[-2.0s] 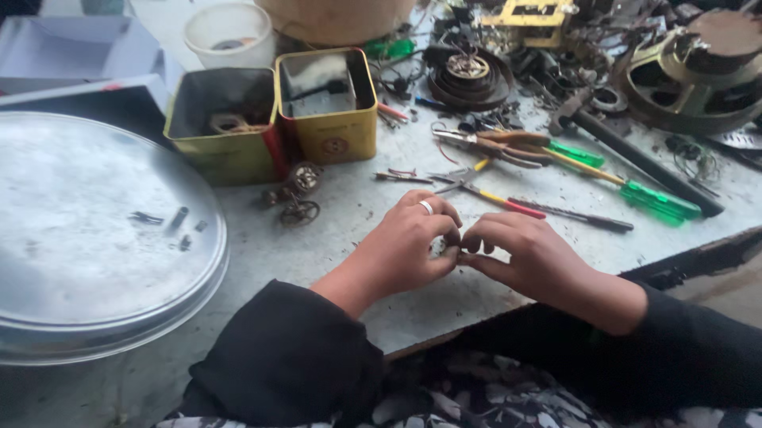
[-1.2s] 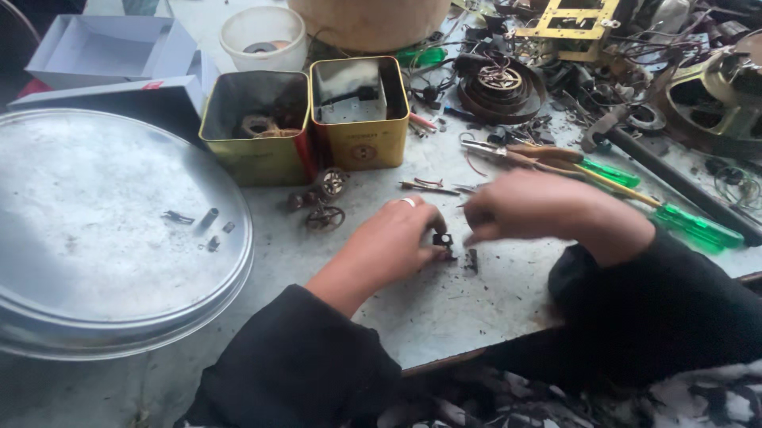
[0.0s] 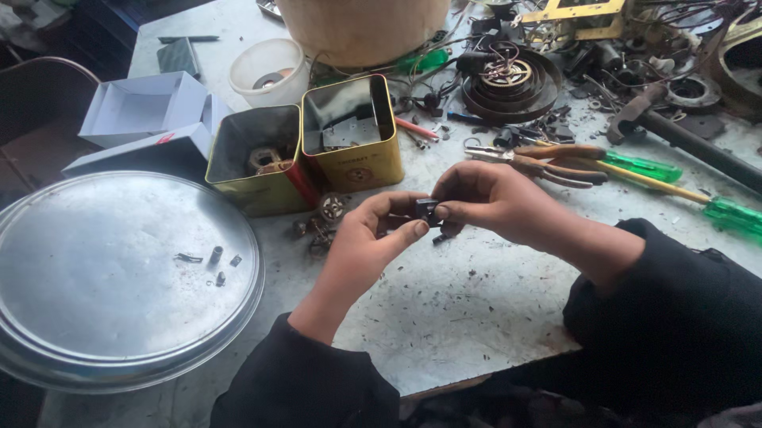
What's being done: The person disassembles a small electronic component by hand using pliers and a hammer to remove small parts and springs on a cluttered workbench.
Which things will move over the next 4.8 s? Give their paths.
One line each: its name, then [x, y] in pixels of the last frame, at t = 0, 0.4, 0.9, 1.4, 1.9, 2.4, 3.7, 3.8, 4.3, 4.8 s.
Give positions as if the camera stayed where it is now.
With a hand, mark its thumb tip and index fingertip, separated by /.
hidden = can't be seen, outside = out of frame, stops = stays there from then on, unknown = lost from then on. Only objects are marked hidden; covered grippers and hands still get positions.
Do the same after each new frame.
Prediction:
claw hammer: [693, 145] [693, 145] [693, 145] [729, 151] [741, 141] [546, 301] [538, 311] [579, 293] [618, 307] [535, 315]
small black plastic component: [426, 212] [424, 208] [460, 286] [468, 307] [470, 303] [465, 308] stops
left hand: [424, 228]/[425, 199] [417, 221]/[420, 198] [452, 302]/[468, 267] [460, 321]/[474, 286] [459, 321]/[474, 274] [453, 322]/[464, 234] [452, 333]/[459, 231] stops
right hand: [444, 210]/[435, 200] [448, 245]/[443, 223] [580, 137]/[589, 124] [663, 130]/[685, 90] [691, 137]/[705, 126] [521, 311]/[526, 295] [518, 324]/[501, 290] [548, 309]/[534, 279] [567, 301]/[550, 261] [501, 320]/[494, 290]

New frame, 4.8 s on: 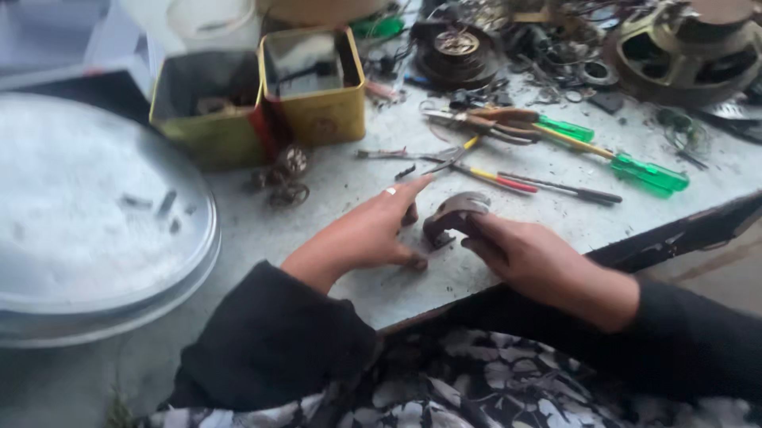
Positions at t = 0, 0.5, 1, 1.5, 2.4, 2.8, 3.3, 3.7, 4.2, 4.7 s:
claw hammer: [500, 241] [636, 118] [620, 119] stops
small black plastic component: [438, 241] [438, 220] [404, 144] [385, 136] [388, 145] [388, 155] [387, 161] [396, 153] [394, 150] [389, 150]
left hand: [422, 268]/[429, 175] [442, 242]/[448, 210] [388, 149]/[404, 134] [370, 134]/[384, 125] [373, 146]/[382, 148] [377, 157]/[386, 147] [378, 165]/[385, 154] [378, 155]/[394, 161] [385, 151]/[384, 139] [384, 161]/[383, 146]
right hand: [470, 249]/[463, 225] [578, 103]/[582, 65] [479, 130]/[465, 103] [401, 139]/[390, 125] [403, 143]/[393, 131] [404, 150]/[395, 134] [406, 154]/[396, 138] [409, 145]/[407, 127] [401, 154]/[395, 135] [400, 159]/[394, 143]

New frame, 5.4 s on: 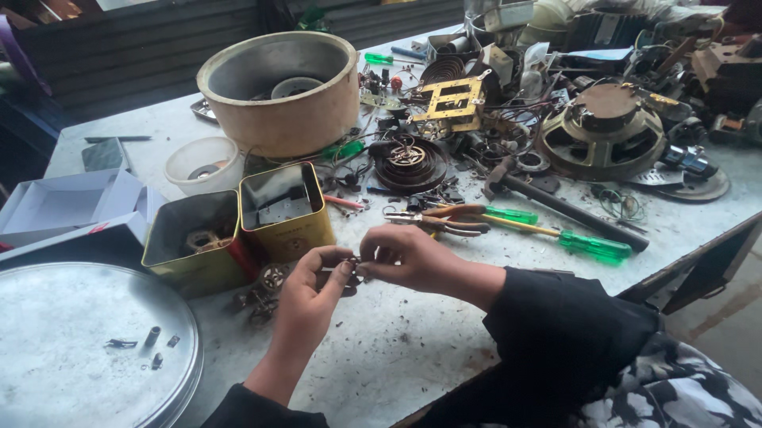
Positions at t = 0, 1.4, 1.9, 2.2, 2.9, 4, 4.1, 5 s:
claw hammer: [556, 206] [558, 191] [537, 239] [523, 304] [517, 312] [555, 203] stops
small black plastic component: [354, 271] [394, 318] [401, 327] [406, 332] [409, 338] [392, 329] [393, 325] [360, 270]
left hand: [348, 266]/[350, 253] [391, 342]/[397, 308] [396, 344]/[399, 316] [401, 348]/[402, 320] [402, 351]/[404, 319] [405, 343]/[405, 334] [401, 338]/[397, 330] [345, 254]/[358, 257]
right hand: [362, 273]/[366, 260] [533, 192]/[543, 171] [517, 246]/[512, 223] [502, 323]/[488, 287] [487, 328]/[468, 307] [463, 230]/[450, 216] [448, 269]/[428, 254] [362, 271]/[362, 258]

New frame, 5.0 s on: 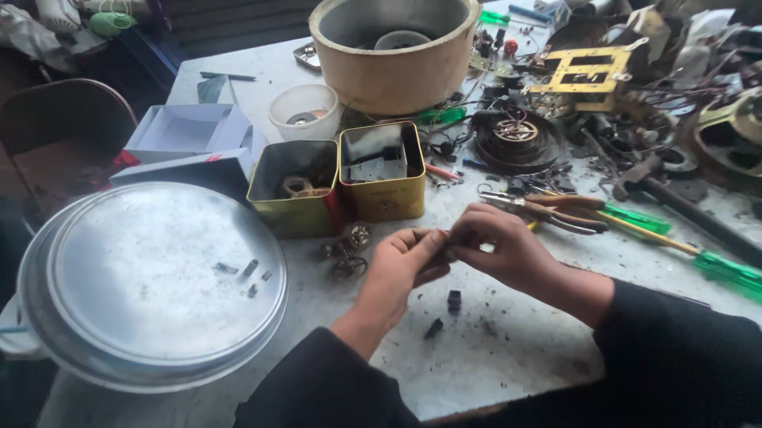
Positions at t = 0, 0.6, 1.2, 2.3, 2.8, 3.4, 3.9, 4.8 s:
thin black plastic strip: [460, 250] [460, 250] [460, 250] [460, 250] [460, 250] [460, 250] [460, 250] [466, 274]
black plastic casing piece: [435, 328] [435, 328] [435, 328] [435, 328] [435, 328] [444, 293] [458, 288] [497, 274]
left hand: [435, 232]/[446, 237] [445, 239]/[451, 235] [414, 225]/[413, 212] [348, 197]/[343, 192] [405, 199]/[406, 185] [442, 302]/[434, 290] [436, 256]/[439, 237] [445, 279]/[446, 254]
right hand: [450, 253]/[453, 239] [470, 245]/[466, 233] [476, 235]/[471, 227] [471, 244]/[465, 235] [474, 276]/[463, 269] [488, 273]/[489, 256] [488, 332]/[477, 333] [481, 263]/[475, 260]

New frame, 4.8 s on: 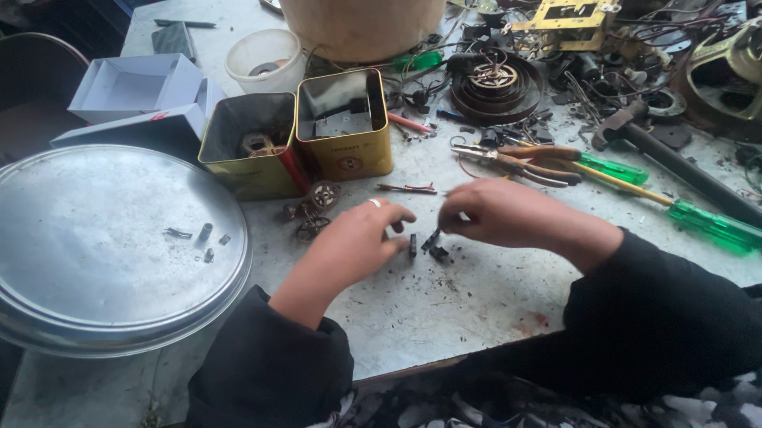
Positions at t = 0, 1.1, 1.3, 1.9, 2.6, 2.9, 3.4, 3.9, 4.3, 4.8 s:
thin black plastic strip: [431, 239] [406, 222] [406, 223] [408, 224] [409, 226] [409, 226] [409, 226] [409, 226] hidden hidden
black plastic casing piece: [439, 253] [439, 253] [421, 240] [421, 241] [420, 242] [420, 242] [420, 242] [420, 242] [425, 239] [410, 229]
snips with yellow and red handles: [497, 193] [497, 193] [497, 193] [497, 193] [497, 193] [497, 193] [497, 193] [497, 193] [491, 212] [523, 207]
left hand: [408, 245]/[411, 218] [420, 229]/[416, 213] [415, 231]/[419, 223] [448, 258]/[437, 253] [239, 163]/[222, 168] [156, 204]/[146, 204] [339, 148]/[332, 144] [425, 226]/[417, 196] [430, 255]/[431, 240] [368, 212]/[377, 199]
right hand: [445, 227]/[440, 225] [464, 267]/[465, 254] [454, 241]/[455, 229] [463, 214]/[461, 204] [449, 213]/[451, 203] [452, 210]/[450, 202] [443, 215]/[444, 209] [463, 205]/[455, 198] [473, 220]/[469, 212] [477, 172]/[474, 162]

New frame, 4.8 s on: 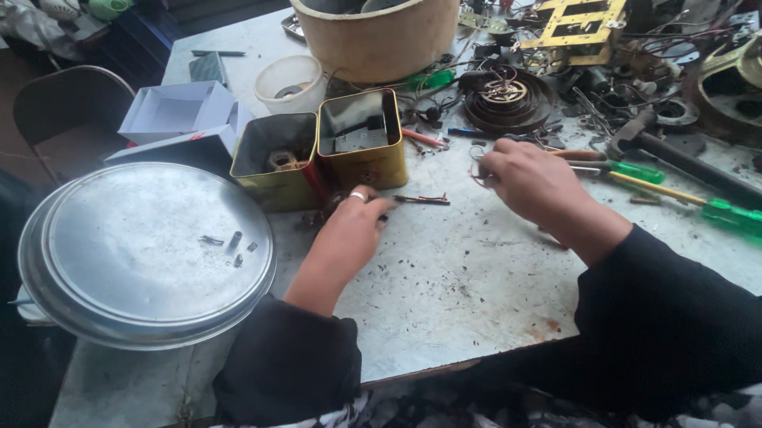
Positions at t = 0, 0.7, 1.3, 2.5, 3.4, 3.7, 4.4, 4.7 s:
black plastic casing piece: [420, 238] [400, 224] stops
brass clock gear: hidden hidden [439, 223] [431, 228] [491, 97] [503, 90] stops
dark spoked gear wheel: hidden hidden [334, 238] [419, 227] [492, 99] [503, 92] stops
snips with yellow and red handles: [530, 214] hidden hidden [516, 197] stops
left hand: [380, 221]/[388, 209] [392, 206]/[383, 196] [331, 227]/[325, 209] [408, 230]/[406, 213] [351, 220]/[345, 212] [358, 211]/[348, 206] [340, 149]/[333, 141] [340, 149]/[332, 141]
right hand: [486, 181]/[483, 172] [447, 214]/[441, 200] [454, 220]/[445, 209] [442, 228]/[431, 228] [506, 116]/[502, 87] [493, 137]/[489, 113] [464, 158]/[458, 136] [412, 185]/[391, 139]

